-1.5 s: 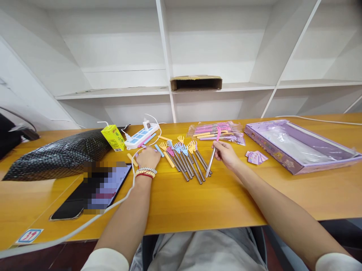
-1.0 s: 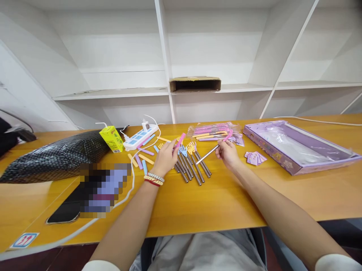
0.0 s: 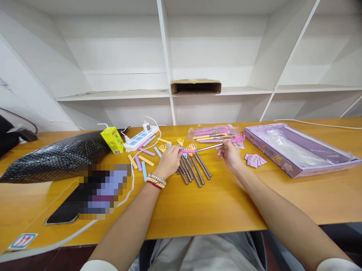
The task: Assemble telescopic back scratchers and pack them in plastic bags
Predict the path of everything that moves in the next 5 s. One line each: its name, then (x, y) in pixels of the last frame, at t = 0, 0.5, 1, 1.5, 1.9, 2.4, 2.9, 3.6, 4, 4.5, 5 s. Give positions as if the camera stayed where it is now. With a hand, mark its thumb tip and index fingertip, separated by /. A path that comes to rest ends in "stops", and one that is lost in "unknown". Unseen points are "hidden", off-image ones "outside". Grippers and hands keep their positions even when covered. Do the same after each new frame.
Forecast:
pink-claw telescopic back scratcher: (217, 146) (214, 147) (212, 147) (210, 148) (207, 149) (202, 148) (197, 154) (196, 159) stops
pink handle sleeve: (187, 151) (185, 153) (184, 154) (182, 153) (182, 155) (177, 152) (171, 154) (177, 159) stops
left hand: (181, 153)/(183, 152) (185, 153)/(183, 155) (185, 153)/(182, 158) (185, 155)/(182, 156) (187, 156)/(188, 152) (178, 154)/(180, 149) (174, 154)/(171, 155) (177, 159)/(174, 160) (181, 160)/(178, 161) (182, 157)/(181, 159) (179, 159)/(175, 160)
right hand: (223, 141)/(225, 143) (221, 143)/(221, 143) (220, 143)/(220, 143) (218, 147)/(216, 144) (223, 146)/(213, 146) (223, 140)/(219, 143) (214, 155)/(211, 153) (205, 161)/(205, 161) (204, 162)/(204, 161) (205, 161)/(203, 159) (206, 164)/(201, 160)

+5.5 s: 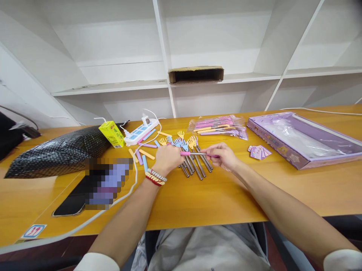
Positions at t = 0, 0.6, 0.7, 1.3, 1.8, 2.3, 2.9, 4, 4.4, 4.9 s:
pink-claw telescopic back scratcher: (196, 154) (195, 152) (196, 154) (192, 151) (194, 135) (206, 130) (210, 133) (201, 133) (201, 134) (197, 141)
pink handle sleeve: (181, 154) (176, 154) (174, 156) (171, 154) (153, 141) (145, 139) (139, 138) (130, 137) (132, 140) (152, 150)
left hand: (182, 154)/(177, 155) (193, 154)/(194, 151) (196, 156)/(197, 152) (197, 153)/(194, 151) (169, 140)/(170, 139) (160, 139)/(163, 137) (152, 138)/(156, 135) (144, 138)/(142, 134) (149, 138)/(147, 140) (174, 145)/(172, 147)
right hand: (208, 154)/(202, 153) (213, 139)/(210, 147) (214, 137)/(209, 146) (208, 146)/(207, 146) (233, 128)/(233, 129) (272, 121)/(272, 119) (296, 125)/(291, 124) (311, 121)/(281, 116) (313, 125)/(287, 119) (254, 123)/(247, 123)

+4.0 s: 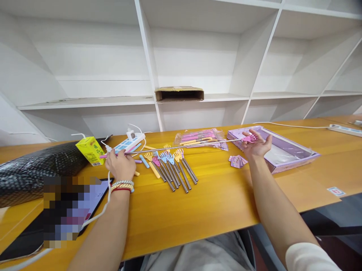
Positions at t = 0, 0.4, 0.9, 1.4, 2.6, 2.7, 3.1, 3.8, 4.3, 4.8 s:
pink-claw telescopic back scratcher: (186, 147) (186, 148) (183, 154) (173, 164) (176, 164) (176, 165) (175, 163) (182, 145) (190, 145) (196, 147)
pink handle sleeve: (112, 155) (115, 158) (136, 167) (147, 171) (156, 164) (156, 165) (153, 165) (122, 152) (128, 153) (120, 153)
left hand: (128, 155)/(127, 150) (134, 155)/(131, 157) (159, 161)/(157, 162) (170, 165)/(169, 166) (173, 164)/(174, 164) (173, 164)/(175, 164) (180, 164)/(180, 161) (141, 154)/(147, 149) (146, 153)/(151, 149) (135, 156)/(142, 150)
right hand: (271, 134)/(250, 131) (274, 138)/(255, 133) (230, 137)/(225, 136) (194, 154)/(190, 156) (192, 161)/(191, 162) (192, 162)/(192, 162) (195, 155)/(199, 160) (239, 133)/(245, 141) (256, 131)/(260, 136) (283, 133)/(286, 139)

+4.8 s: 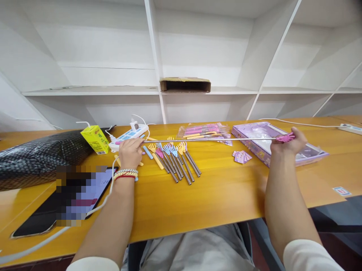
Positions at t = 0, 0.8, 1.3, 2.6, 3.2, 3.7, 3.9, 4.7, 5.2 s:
pink-claw telescopic back scratcher: (201, 140) (179, 135) (181, 146) (175, 150) (171, 139) (165, 137) (164, 138) (169, 138) (173, 140)
pink handle sleeve: (124, 142) (106, 137) (110, 153) (153, 144) (115, 139) (90, 140) (79, 145) (92, 141) (101, 142)
left hand: (139, 146)/(146, 141) (128, 139)/(123, 135) (110, 131)/(121, 141) (186, 150)/(186, 152) (139, 133)/(143, 137) (111, 134)/(117, 138) (96, 138)/(102, 143) (113, 136)/(112, 138) (110, 142)/(116, 142)
right hand: (293, 130)/(296, 136) (251, 133)/(256, 129) (252, 129)/(245, 132) (191, 153)/(190, 153) (220, 137)/(219, 136) (239, 131)/(238, 134) (243, 130)/(243, 133) (244, 131)/(243, 133) (268, 127)/(243, 129)

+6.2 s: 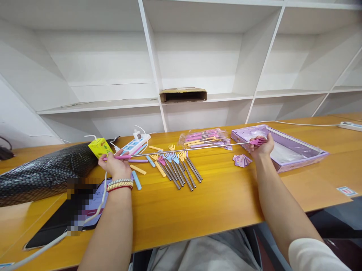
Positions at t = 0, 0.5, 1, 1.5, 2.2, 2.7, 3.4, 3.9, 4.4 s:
pink-claw telescopic back scratcher: (186, 150) (191, 149) (193, 152) (190, 155) (188, 162) (188, 162) (191, 164) (193, 161) (197, 157)
pink handle sleeve: (117, 158) (165, 152) (177, 156) (175, 156) (174, 163) (175, 164) (181, 166) (183, 164) (189, 166)
left hand: (113, 153)/(108, 154) (156, 146)/(160, 152) (169, 152)/(173, 160) (173, 153)/(168, 164) (179, 164)/(177, 170) (183, 164)/(176, 173) (186, 168)/(181, 171) (186, 165)/(183, 170) (194, 168)/(195, 172)
right hand: (269, 132)/(258, 138) (219, 140)/(221, 142) (208, 143)/(211, 146) (206, 151)/(206, 151) (201, 158)/(204, 158) (201, 158)/(205, 158) (202, 157)/(205, 157) (208, 156)/(204, 152) (197, 159)/(195, 160)

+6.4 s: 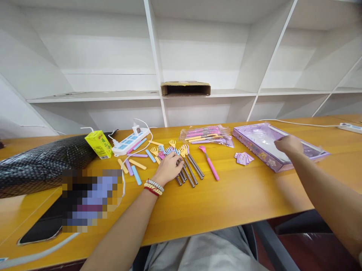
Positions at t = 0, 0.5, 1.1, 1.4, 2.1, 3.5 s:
pink-claw telescopic back scratcher: (210, 163) (210, 163) (210, 164) (210, 162) (209, 147) (203, 152)
pink handle sleeve: (214, 170) (214, 170) (215, 173) (215, 170) (217, 159) (212, 153)
clear plastic bag: hidden (185, 150) (177, 158) (178, 159) (171, 152) (163, 148)
left hand: (182, 161)/(183, 161) (189, 158)/(190, 151) (182, 155)/(183, 161) (183, 156)/(184, 162) (178, 151)/(179, 155) (174, 148)/(171, 150)
right hand: (276, 140)/(275, 142) (194, 166)/(188, 167) (202, 163)/(210, 163) (207, 160)/(213, 164) (202, 157)/(208, 158) (201, 152)/(209, 160)

